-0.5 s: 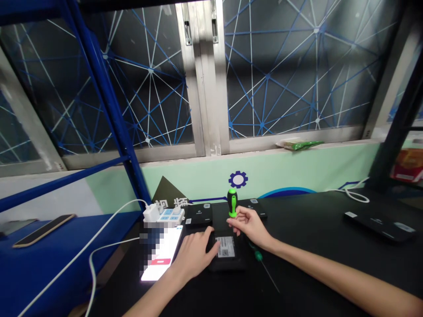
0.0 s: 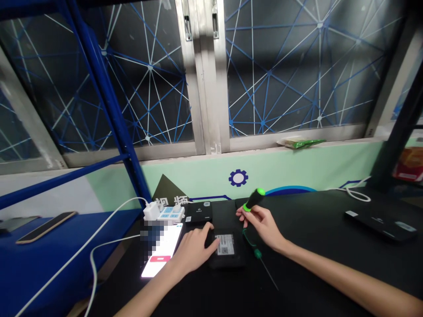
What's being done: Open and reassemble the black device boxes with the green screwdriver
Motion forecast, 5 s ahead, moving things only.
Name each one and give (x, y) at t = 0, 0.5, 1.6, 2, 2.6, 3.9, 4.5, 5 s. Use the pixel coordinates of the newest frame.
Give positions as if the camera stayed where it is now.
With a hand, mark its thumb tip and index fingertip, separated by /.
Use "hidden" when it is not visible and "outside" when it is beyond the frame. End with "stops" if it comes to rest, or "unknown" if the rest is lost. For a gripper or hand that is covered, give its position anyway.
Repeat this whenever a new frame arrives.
bright green and black screwdriver: (249, 204) (254, 208) (242, 214) (238, 212) stops
left hand: (217, 238)/(213, 231) (218, 237)/(205, 247) (219, 241)/(215, 238) stops
right hand: (243, 212)/(238, 213) (247, 213)/(243, 215) (237, 224)/(238, 227) (234, 226)/(238, 226) (234, 228)/(235, 231) (233, 229)/(234, 230) (232, 231)/(234, 232) (234, 230)/(232, 233)

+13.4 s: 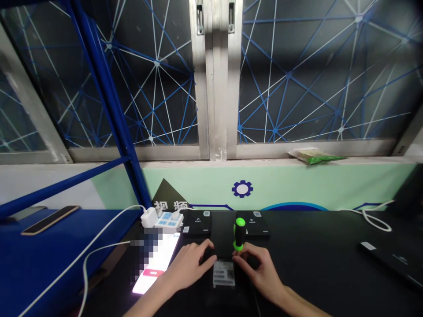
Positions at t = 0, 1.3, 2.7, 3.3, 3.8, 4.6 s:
bright green and black screwdriver: (239, 243) (239, 243) (256, 224) (262, 234) (259, 239) (260, 242)
right hand: (234, 256)/(234, 261) (232, 256)/(235, 258) (252, 232)/(249, 236) (250, 229)/(251, 229) (252, 234)/(252, 224) (255, 235)/(255, 226)

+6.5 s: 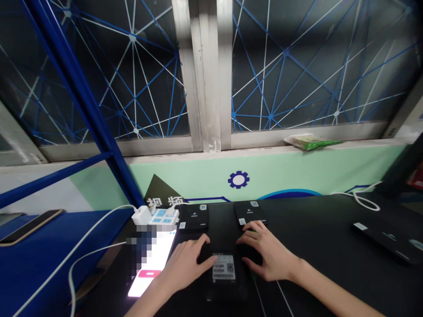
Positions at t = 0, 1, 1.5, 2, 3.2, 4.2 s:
black device box: (224, 271) (227, 267) (229, 266) (228, 254) (225, 258) (221, 265)
left hand: (215, 257)/(209, 247) (216, 254)/(212, 245) (208, 242)/(211, 242) (198, 229)/(208, 226) (195, 227)/(209, 224) (208, 239)/(210, 238)
right hand: (248, 262)/(238, 248) (244, 279)/(231, 240) (244, 292)/(229, 239) (242, 279)/(233, 228) (244, 277)/(232, 264) (243, 298)/(224, 261)

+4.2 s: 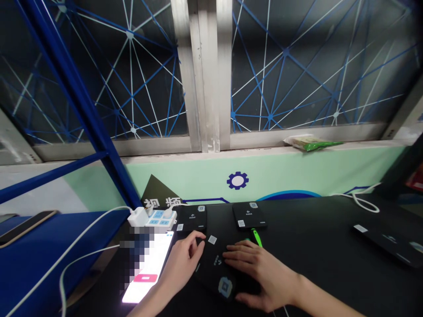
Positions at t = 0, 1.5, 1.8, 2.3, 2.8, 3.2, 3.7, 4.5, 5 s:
black device box: (219, 269) (224, 264) (225, 253) (222, 241) (221, 234) (221, 223) (220, 220) (219, 217) (219, 217)
left hand: (205, 242)/(208, 241) (205, 246)/(197, 255) (205, 246)/(202, 253) (207, 247)/(210, 228) (208, 249)/(208, 229) stops
right hand: (241, 303)/(222, 265) (228, 298)/(222, 266) (228, 279)/(224, 257) (235, 261)/(228, 258) (234, 267)/(225, 262) (235, 263)/(233, 261) (232, 253)/(234, 255) (239, 229)/(232, 205) (242, 232)/(233, 206)

